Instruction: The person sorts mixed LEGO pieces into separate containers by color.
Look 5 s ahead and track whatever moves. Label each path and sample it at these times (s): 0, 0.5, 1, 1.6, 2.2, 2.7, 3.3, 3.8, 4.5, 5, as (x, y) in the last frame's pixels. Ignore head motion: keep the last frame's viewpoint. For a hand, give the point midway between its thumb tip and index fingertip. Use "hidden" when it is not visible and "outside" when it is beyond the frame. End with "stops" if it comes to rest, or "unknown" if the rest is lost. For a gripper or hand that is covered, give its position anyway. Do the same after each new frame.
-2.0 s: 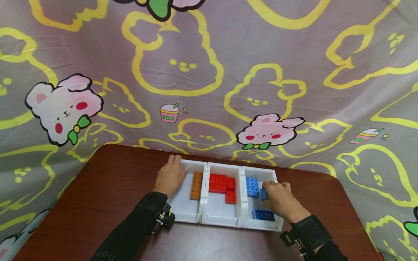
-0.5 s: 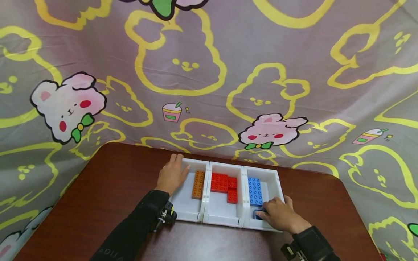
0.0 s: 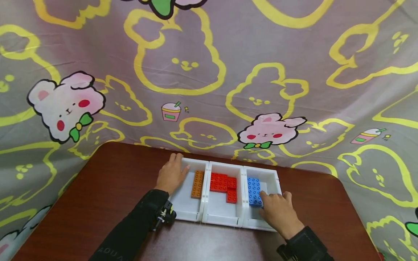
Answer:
small orange LEGO brick: (199, 175) (199, 175) (199, 175) (199, 175) (199, 175) (199, 175) (199, 175) (199, 175) (189, 173) (186, 173)
left hand: (182, 163) (182, 163) (182, 163) (182, 163) (182, 163) (182, 163) (182, 163) (191, 168) (186, 178) (185, 176)
right hand: (258, 206) (255, 201) (253, 207) (256, 206) (257, 217) (249, 218) (265, 169) (262, 170) stops

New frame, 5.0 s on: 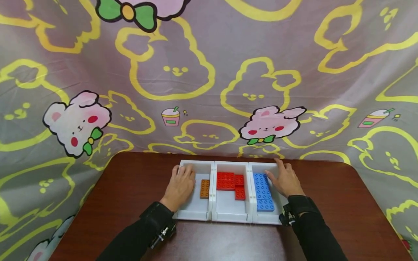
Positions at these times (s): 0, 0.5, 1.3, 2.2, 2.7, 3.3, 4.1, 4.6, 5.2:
small orange LEGO brick: (205, 184) (194, 183) hidden (189, 182) stops
small orange LEGO brick: (204, 194) (204, 194) (201, 194) (189, 191) hidden hidden (188, 192) stops
small red LEGO brick: (239, 180) (239, 180) (239, 180) (239, 180) (239, 180) (239, 180) (240, 187) (240, 190) (240, 191)
small red LEGO brick: (240, 193) (240, 193) (240, 193) (240, 193) (240, 193) (240, 193) (243, 202) (243, 204) hidden
left hand: (192, 177) (186, 185) (197, 192) (185, 198) (187, 193) (213, 186) (239, 196) (237, 205) (222, 203)

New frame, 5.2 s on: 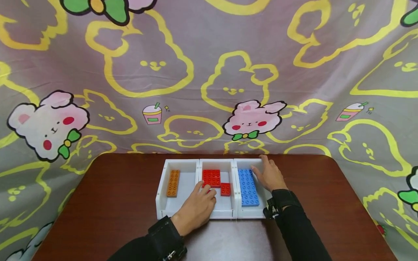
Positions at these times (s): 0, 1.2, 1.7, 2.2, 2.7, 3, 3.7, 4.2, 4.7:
small red LEGO brick: (225, 189) (221, 194) (217, 194) (216, 194) (216, 194) (216, 194) (226, 193) (225, 183) (225, 177)
small red LEGO brick: hidden (206, 193) (206, 193) (206, 193) (206, 193) (206, 193) (208, 192) (210, 192) (217, 190)
left hand: (207, 202) (226, 204) (217, 200) (168, 160) (173, 161) (198, 180) (219, 205) (227, 199) (222, 196)

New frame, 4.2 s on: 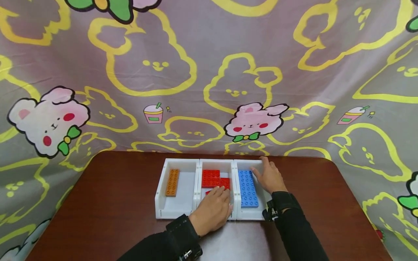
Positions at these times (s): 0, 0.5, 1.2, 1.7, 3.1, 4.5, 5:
white three-compartment tray: (216, 189) (216, 189) (216, 189) (216, 189) (216, 189) (215, 202) (215, 194)
small red LEGO brick: (210, 193) (216, 192) (225, 190) (221, 192) stops
left hand: (226, 200) (222, 197) (226, 201) (217, 183) (171, 161) (171, 176) (172, 168)
right hand: (254, 164) (254, 164) (254, 164) (254, 164) (247, 209) (253, 178) (253, 174)

